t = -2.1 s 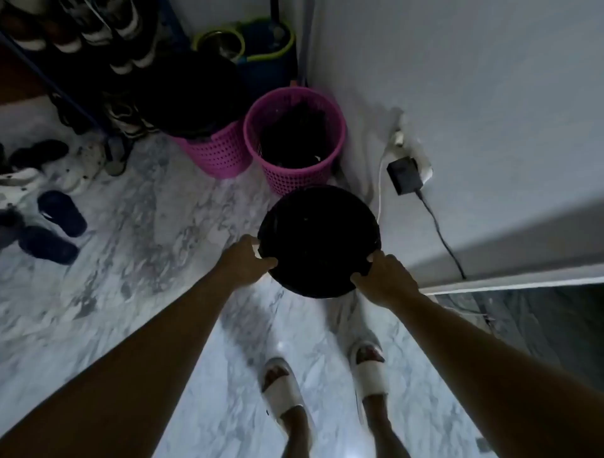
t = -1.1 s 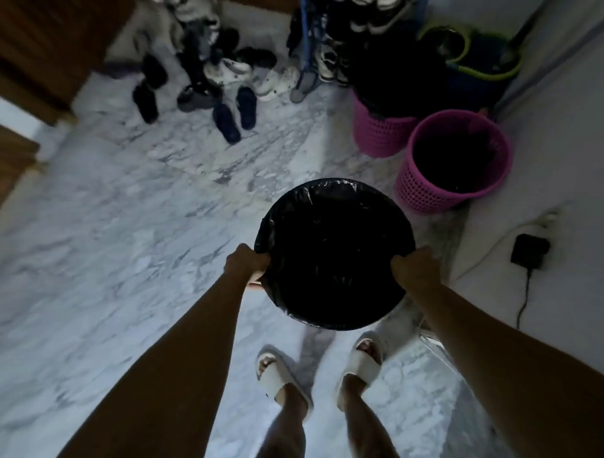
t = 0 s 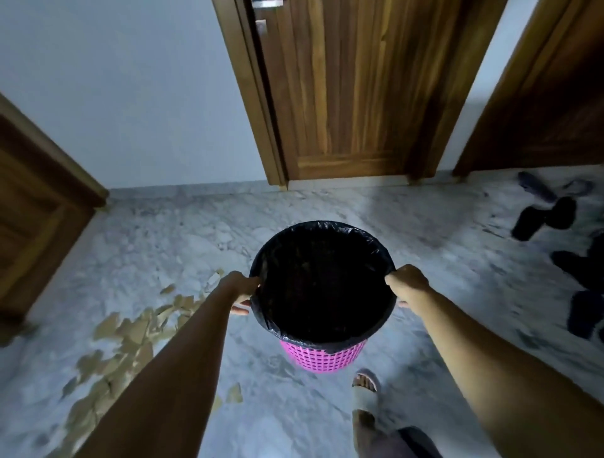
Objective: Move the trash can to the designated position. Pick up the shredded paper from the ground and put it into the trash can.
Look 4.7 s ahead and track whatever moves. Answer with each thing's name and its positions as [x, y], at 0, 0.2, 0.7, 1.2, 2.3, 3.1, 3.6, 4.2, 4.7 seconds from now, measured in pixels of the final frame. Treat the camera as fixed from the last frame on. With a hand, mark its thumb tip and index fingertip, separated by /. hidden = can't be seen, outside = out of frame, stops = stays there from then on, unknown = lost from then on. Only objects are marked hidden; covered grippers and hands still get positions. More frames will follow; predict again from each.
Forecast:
pink trash can with black liner: [323, 291] [325, 271] [333, 266] [333, 265] [333, 244] [333, 244] hidden hidden hidden
handful of torn cardboard scraps: hidden hidden hidden hidden outside [221, 414] [235, 402] [209, 409] [220, 412]
left hand: [259, 283]/[255, 294] [270, 244]/[264, 258] [291, 226]/[286, 233] [299, 238]/[293, 241] outside outside outside outside outside
right hand: [390, 277]/[392, 286] [371, 238]/[379, 243] [352, 227]/[354, 233] [343, 237]/[353, 236] [131, 417]/[119, 387] [205, 424]/[193, 427] [235, 399]/[225, 398] [213, 418]/[211, 406] [221, 422]/[217, 397]

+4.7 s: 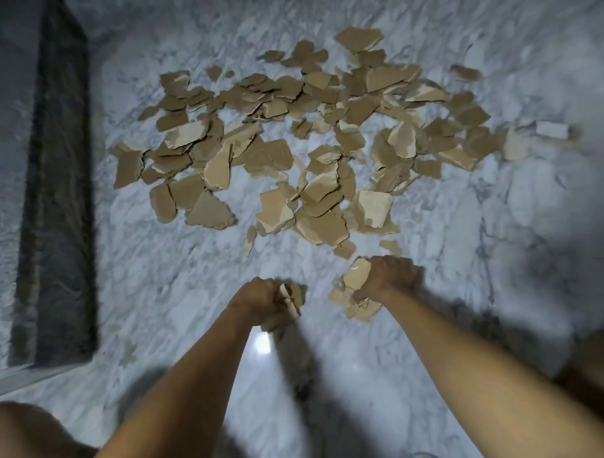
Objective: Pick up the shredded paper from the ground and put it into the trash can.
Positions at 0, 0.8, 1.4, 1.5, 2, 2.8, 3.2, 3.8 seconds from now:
handful of torn cardboard scraps: [286, 302] [334, 241] [324, 237] [326, 237] [329, 220] [316, 206] [310, 192] [319, 206]
handful of torn cardboard scraps: [357, 288] [392, 265] [366, 217] [367, 218] [401, 208] [374, 219] [384, 211] [349, 261]
left hand: [282, 305]/[275, 294] [332, 244]/[341, 231] [313, 239]/[339, 209] [320, 232]/[341, 207] [333, 222]/[337, 197] [323, 204]/[315, 186] [313, 193]/[307, 182] [323, 207]/[317, 192]
right hand: [349, 303]/[374, 268] [388, 274]/[405, 262] [352, 223]/[371, 201] [355, 225]/[371, 199] [399, 218]/[410, 204] [359, 215]/[381, 206] [379, 216]/[386, 199] [340, 266]/[349, 242]

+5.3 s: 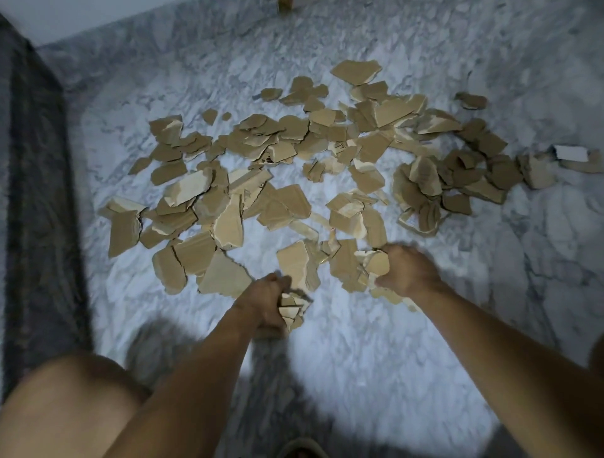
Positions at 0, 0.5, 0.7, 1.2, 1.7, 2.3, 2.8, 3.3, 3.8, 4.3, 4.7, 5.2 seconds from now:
handful of torn cardboard scraps: [288, 310] [283, 294] [297, 276] [299, 276] [332, 255] [309, 265] [306, 276] [377, 274] [361, 269] [316, 227] [349, 224] [358, 244]
handful of torn cardboard scraps: [379, 274] [348, 275] [343, 279] [400, 260] [413, 261] [390, 242] [364, 255] [422, 264] [427, 255] [376, 245] [382, 255] [424, 265]
left hand: [286, 327]/[285, 298] [280, 310]/[279, 292] [299, 286]/[302, 257] [305, 290]/[297, 255] [340, 273]/[327, 247] [318, 274]/[308, 254] [310, 281]/[307, 265] [387, 288]/[397, 262] [366, 277]/[362, 241] [328, 238]/[319, 222] [358, 227]/[348, 208] [366, 250]/[354, 230]
right hand: [375, 283]/[378, 260] [328, 279]/[348, 248] [325, 278]/[344, 246] [387, 266]/[396, 244] [415, 267]/[408, 234] [375, 237]/[399, 219] [351, 251]/[370, 235] [434, 271]/[424, 232] [420, 258]/[434, 241] [377, 250]/[371, 216] [377, 259]/[382, 227] [426, 270]/[421, 234]

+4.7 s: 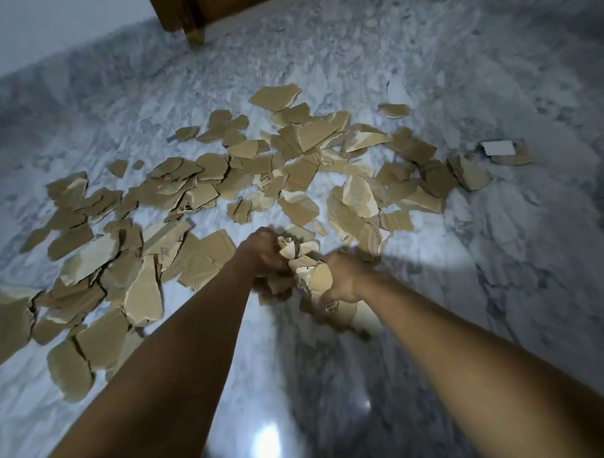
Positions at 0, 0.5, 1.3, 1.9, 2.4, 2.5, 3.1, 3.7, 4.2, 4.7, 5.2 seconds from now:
handful of torn cardboard scraps: [287, 264] [300, 287] outside hidden outside outside hidden hidden hidden hidden hidden
handful of torn cardboard scraps: [330, 293] [375, 298] outside hidden outside outside hidden hidden hidden hidden hidden
small bunch of brown cardboard pieces: hidden hidden hidden hidden hidden hidden hidden hidden [363, 200] [362, 198] [319, 188]
small bunch of brown cardboard pieces: hidden hidden hidden hidden hidden hidden hidden hidden [394, 221] [412, 225] [366, 205]
left hand: [293, 270]/[281, 248] [305, 297]/[291, 273] outside unknown
right hand: [318, 305]/[321, 264] [373, 309]/[361, 266] outside unknown

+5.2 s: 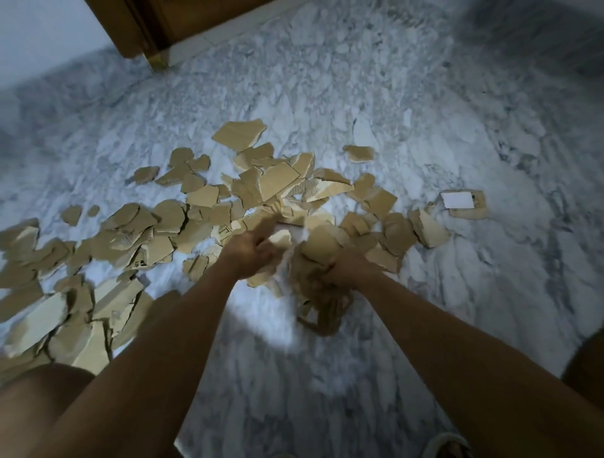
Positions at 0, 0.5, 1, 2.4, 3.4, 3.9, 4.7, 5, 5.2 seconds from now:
small bunch of brown cardboard pieces: [271, 255] [264, 270] [286, 271] [281, 284] [272, 260] [258, 271] [277, 294] [249, 269] [244, 303]
small bunch of brown cardboard pieces: [319, 269] [323, 249] [331, 248] [365, 302] [346, 276] [315, 289] [351, 258] [342, 263] [329, 261]
left hand: [275, 247]/[273, 239] [267, 267]/[264, 254] [289, 275]/[280, 277] [287, 278]/[282, 277] [277, 251]/[265, 240] [261, 272]/[252, 259] [275, 301]/[272, 277] [252, 271]/[236, 269] [252, 312]/[247, 300]
right hand: [318, 283]/[328, 277] [313, 262]/[328, 249] [329, 255]/[331, 218] [364, 303]/[360, 284] [350, 275]/[361, 270] [315, 290]/[321, 281] [361, 274]/[360, 260] [352, 279]/[358, 267] [342, 276]/[346, 264]

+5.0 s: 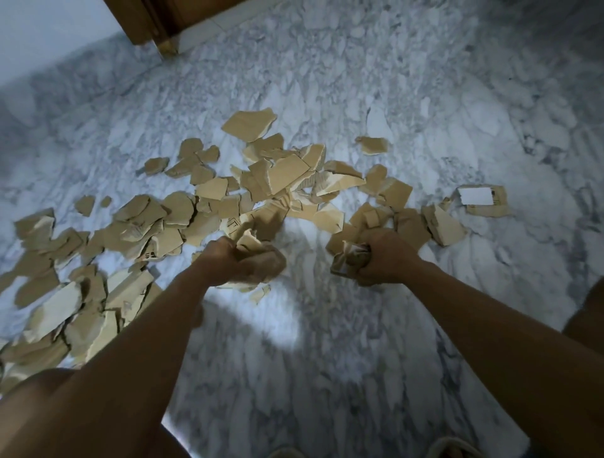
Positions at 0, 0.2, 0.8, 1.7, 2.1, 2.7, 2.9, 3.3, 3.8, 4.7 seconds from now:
small bunch of brown cardboard pieces: [257, 264] [251, 298] [268, 299] [325, 264] [357, 259] [344, 253] [345, 256] [350, 256] [354, 258] [334, 265]
small bunch of brown cardboard pieces: [351, 261] [337, 258] [368, 251] [381, 252] [423, 233] [385, 262] [379, 266] [379, 271] [409, 266] [386, 278]
left hand: [259, 266]/[243, 263] [259, 307]/[254, 295] [273, 301]/[263, 291] [325, 270]/[312, 262] [358, 266]/[359, 242] [352, 258]/[338, 242] [346, 258]/[340, 233] [345, 260]/[344, 248] [344, 260]/[346, 245] [337, 267]/[320, 259]
right hand: [361, 277]/[368, 265] [350, 273]/[355, 261] [369, 254]/[375, 245] [373, 259]/[377, 243] [424, 241]/[436, 239] [384, 272]/[393, 264] [374, 274]/[378, 250] [374, 282]/[375, 253] [411, 273]/[420, 262] [379, 286]/[388, 259]

